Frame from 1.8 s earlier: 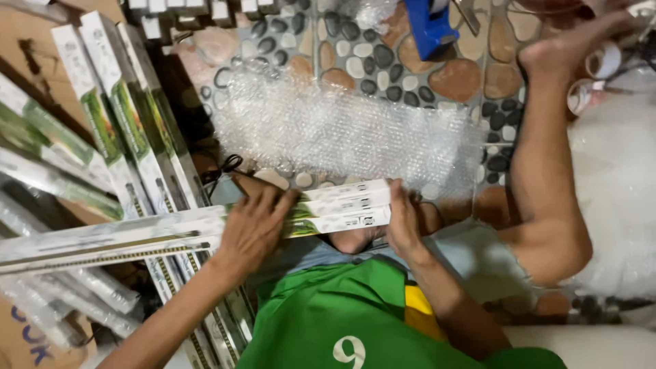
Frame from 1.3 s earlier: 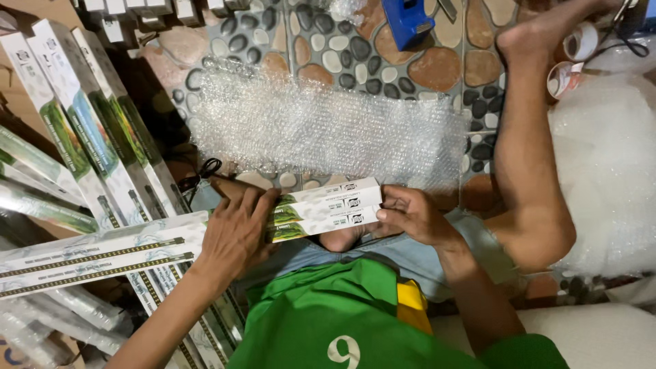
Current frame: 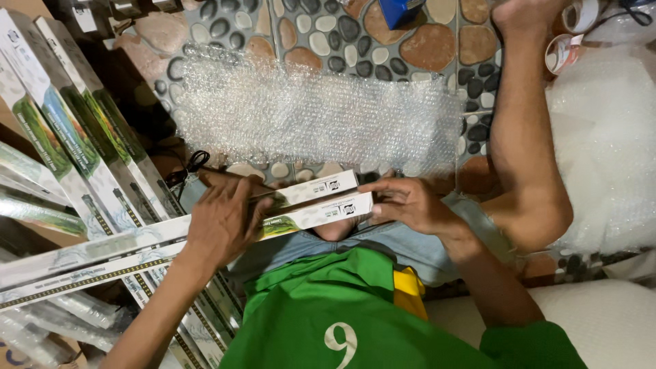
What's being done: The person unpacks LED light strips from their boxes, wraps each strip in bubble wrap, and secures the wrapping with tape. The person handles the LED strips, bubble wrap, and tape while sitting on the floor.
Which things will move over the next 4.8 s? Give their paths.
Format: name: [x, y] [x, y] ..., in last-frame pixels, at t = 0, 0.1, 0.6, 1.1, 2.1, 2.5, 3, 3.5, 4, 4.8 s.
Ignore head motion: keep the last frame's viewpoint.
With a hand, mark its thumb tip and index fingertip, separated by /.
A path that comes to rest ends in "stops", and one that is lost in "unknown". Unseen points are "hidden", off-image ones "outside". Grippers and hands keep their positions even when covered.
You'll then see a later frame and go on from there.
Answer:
long white LED box: [184, 253] [183, 256] [158, 275] [160, 280] [132, 294] [127, 295] [121, 292] [100, 300] [87, 302] [94, 284]
long white LED box: [174, 231] [168, 229] [119, 215] stops
left hand: [267, 212]/[254, 194] [297, 236]/[279, 194] [305, 254]/[305, 228] [299, 239]/[299, 241] [289, 272]/[283, 249] [287, 269]/[280, 244] [276, 274]/[276, 251] [271, 289]/[268, 263] [262, 292]/[256, 262] [227, 258]/[236, 243]
right hand: [373, 218]/[362, 196] [370, 221]/[360, 199] [363, 234]/[350, 200] [367, 209]/[351, 205] [345, 218]/[333, 213] [339, 239]/[335, 235] [324, 236]/[332, 240] [314, 258]/[321, 266] [308, 268]/[319, 260] [593, 154]/[556, 151]

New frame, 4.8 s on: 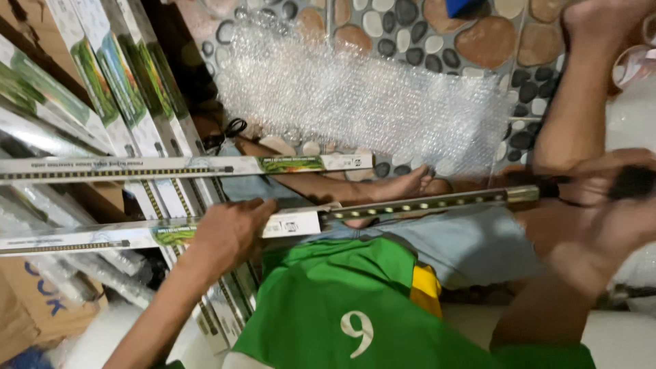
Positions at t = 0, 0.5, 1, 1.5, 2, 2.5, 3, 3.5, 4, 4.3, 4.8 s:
long white LED box: [144, 235] [66, 229] [68, 240] outside outside stops
long white LED box: [179, 166] [179, 166] [179, 166] [61, 181] [16, 134] [116, 224] [129, 219] [127, 216] [82, 234] [93, 228] [90, 224]
black LED light strip: [359, 212] [428, 155] [375, 30] [370, 22] stops
left hand: [254, 234]/[265, 220] [185, 218]/[191, 200] [211, 264]/[218, 233] [222, 268]/[229, 258] [124, 246]/[131, 218] [234, 230]/[231, 203] [226, 230]/[223, 205] [218, 227]/[206, 198] [224, 231]/[211, 206] [220, 231]/[208, 207] [197, 235]/[184, 210]
right hand: outside/[618, 173] [514, 149]/[492, 134] [414, 59]/[441, 50] [338, 171]/[326, 181] [334, 191]/[327, 170] [374, 207]/[363, 171] [387, 196]/[362, 176] [348, 229]/[361, 217] [357, 213]/[351, 200] [351, 218]/[360, 211] [438, 203]/[424, 199]

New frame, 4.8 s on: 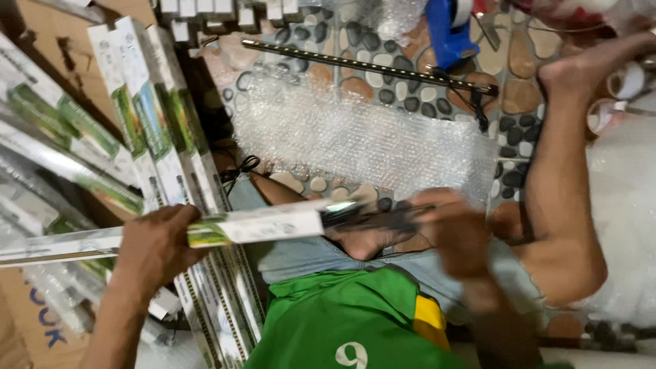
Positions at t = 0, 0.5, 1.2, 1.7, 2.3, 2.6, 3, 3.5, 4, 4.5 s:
long white LED box: [128, 240] [131, 238] outside [32, 155] stops
long white LED box: [172, 179] [172, 179] [172, 179] [177, 186] [238, 218] [196, 213] [179, 219] [171, 233] [168, 245] [154, 245]
black LED light strip: [343, 212] [399, 200] [380, 66] [392, 65] stops
left hand: [212, 257]/[202, 232] [214, 239]/[191, 227] [44, 283]/[77, 242] [186, 156]/[141, 146] [330, 226]/[322, 163] [264, 225]/[268, 200] [241, 235]/[242, 210] [249, 245]/[245, 227] [241, 257]/[239, 232] [230, 253]/[230, 234]
right hand: [441, 226]/[427, 222] [403, 225]/[423, 182] [418, 91]/[444, 90] [392, 137]/[393, 128] [493, 110]/[496, 56] [409, 190]/[399, 159] [376, 218]/[369, 187] [374, 239]/[376, 224] [372, 229]/[369, 217] [360, 250]/[364, 234]

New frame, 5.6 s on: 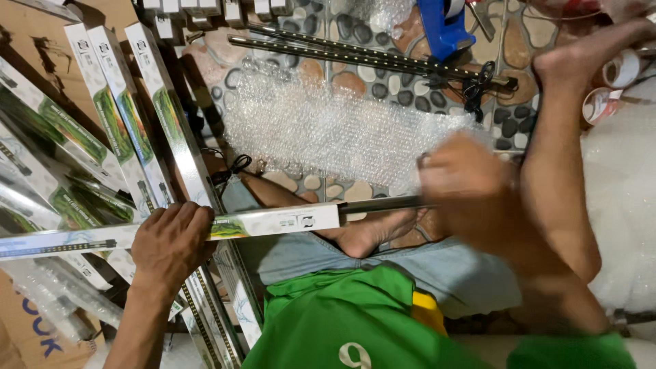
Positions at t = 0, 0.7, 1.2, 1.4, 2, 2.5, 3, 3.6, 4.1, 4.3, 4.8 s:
long white LED box: [138, 236] outside outside outside stops
long white LED box: [195, 179] [195, 179] [195, 179] [195, 179] [202, 179] [246, 222] [190, 232] [178, 254] [175, 273] stops
black LED light strip: [379, 205] [384, 63] [379, 51] stops
left hand: [212, 243]/[202, 227] [84, 253]/[50, 237] [37, 279]/[52, 228] outside/[2, 231] [224, 166]/[189, 148] [285, 211]/[342, 163] [234, 235]/[239, 195] [256, 255]/[257, 224] [261, 268]/[251, 240] [259, 268]/[247, 247] [255, 270]/[243, 246]
right hand: [438, 188]/[436, 170] [432, 78]/[457, 69] [433, 84]/[439, 67] [396, 135]/[395, 130] [357, 193]/[354, 186] [572, 125]/[541, 79] [382, 213]/[385, 172] [368, 241]/[372, 227] [371, 228]/[358, 232] [360, 228]/[366, 210] [365, 266]/[361, 235]

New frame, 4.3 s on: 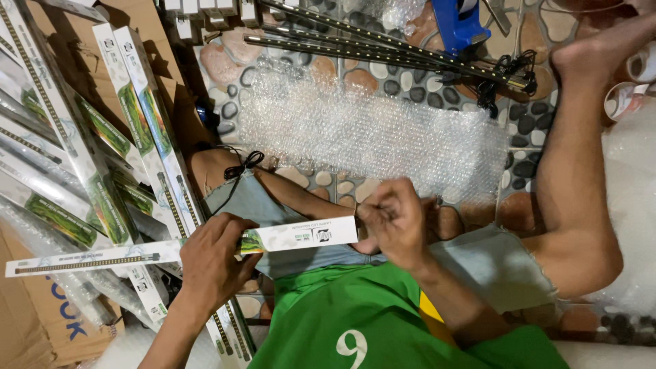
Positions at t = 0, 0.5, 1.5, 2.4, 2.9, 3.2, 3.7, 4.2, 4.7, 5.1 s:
long white LED box: [181, 250] [183, 249] [179, 248] [161, 234] [114, 221] [53, 234] [20, 222] outside outside hidden
long white LED box: [176, 179] [176, 179] [176, 179] [176, 179] [176, 179] [176, 179] [176, 179] [176, 179] [197, 180] [261, 231]
long white LED box: [159, 182] [159, 182] [159, 182] [159, 182] [159, 182] [159, 182] [159, 182] [159, 182] [181, 184] [248, 221]
black LED light strip: hidden hidden hidden [377, 222] [388, 167] [367, 138] [392, 62] [387, 47] [379, 44] [379, 44]
left hand: [264, 255]/[253, 234] [260, 257]/[250, 234] [259, 260]/[250, 237] [228, 233]/[222, 223] [159, 219]/[141, 204] [102, 239]/[70, 222] [122, 255]/[122, 231] [163, 189]/[123, 165] [210, 164]/[185, 117] [293, 230]/[297, 212]
right hand: [362, 217]/[369, 199] [365, 254]/[362, 223] [357, 233]/[363, 232] [437, 213]/[448, 195] [433, 173]/[445, 175] [496, 120]/[485, 110] [469, 100]/[491, 92] [470, 63]/[493, 56] [448, 85]/[459, 64] [444, 133]/[446, 125]

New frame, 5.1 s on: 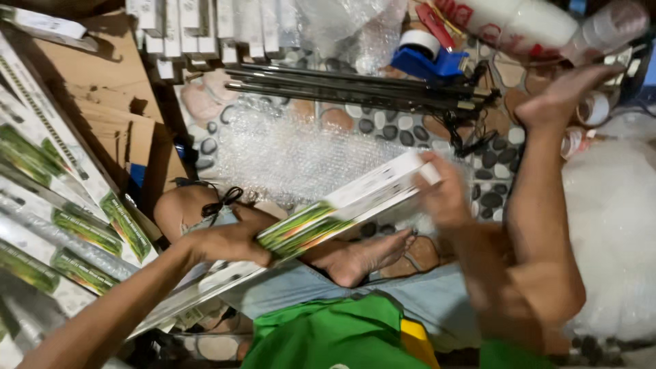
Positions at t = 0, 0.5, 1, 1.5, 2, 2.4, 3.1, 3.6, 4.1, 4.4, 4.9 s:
long white LED box: [246, 269] [204, 298] [184, 304] [184, 314] [188, 315] [189, 313] [179, 320] [173, 317] [162, 314] [129, 311] [19, 308]
long white LED box: [234, 261] [207, 289] [182, 317] [194, 321] stops
black LED light strip: hidden hidden hidden hidden hidden hidden hidden hidden [387, 231] [392, 220] [404, 90]
left hand: [279, 268]/[282, 248] [296, 300]/[299, 267] [276, 296]/[276, 273] [282, 276]/[283, 261] [265, 291]/[270, 274] [264, 285]/[265, 271] [262, 298]/[265, 283] [260, 302]/[257, 279] [248, 291]/[252, 280] [208, 278]/[214, 264] [76, 283]/[66, 276]
right hand: [420, 171]/[421, 163] [359, 248]/[359, 248] [349, 259]/[336, 238] [346, 259]/[333, 246] [351, 259]/[337, 241] [334, 278]/[345, 274] [335, 265]/[338, 258] [345, 262]/[346, 274] [507, 223]/[499, 208] [368, 219]/[391, 224] [396, 100]/[414, 87]

